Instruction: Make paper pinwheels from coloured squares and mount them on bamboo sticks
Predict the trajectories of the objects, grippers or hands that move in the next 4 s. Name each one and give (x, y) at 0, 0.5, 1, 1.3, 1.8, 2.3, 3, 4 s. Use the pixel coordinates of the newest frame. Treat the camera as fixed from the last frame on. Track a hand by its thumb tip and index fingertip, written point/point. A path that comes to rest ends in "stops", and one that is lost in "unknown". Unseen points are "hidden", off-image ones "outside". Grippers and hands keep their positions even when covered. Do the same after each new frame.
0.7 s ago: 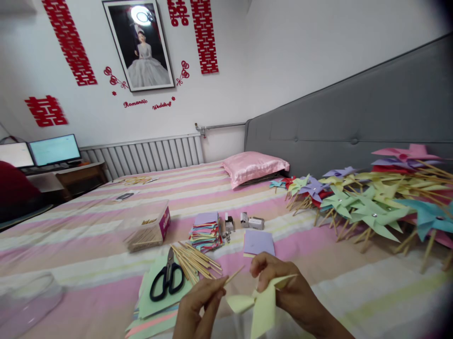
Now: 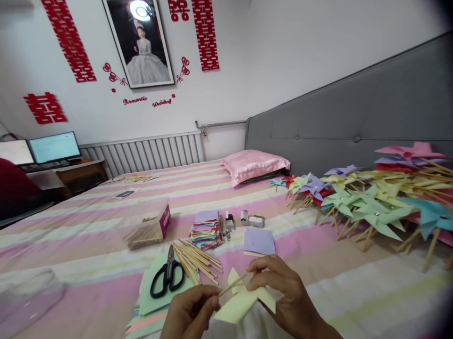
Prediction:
yellow paper pinwheel: (246, 297) (243, 297) (242, 297) (242, 297) (241, 297) (241, 298) (244, 298) (249, 261)
bamboo stick: (228, 288) (229, 293) (228, 293) (228, 293) (228, 294) (228, 295) (230, 300) (241, 288)
left hand: (221, 297)/(224, 297) (223, 298)/(227, 303) (223, 297)/(228, 305) (223, 298)/(228, 304) (221, 298)/(224, 308) (221, 300)/(224, 311) (223, 305)/(227, 316) (243, 299)/(242, 309)
right hand: (255, 289)/(249, 291) (257, 295)/(249, 291) (254, 293)/(248, 292) (253, 295)/(249, 294) (254, 294)/(249, 293) (252, 292)/(248, 292) (254, 284)/(255, 290) (256, 265)/(250, 256)

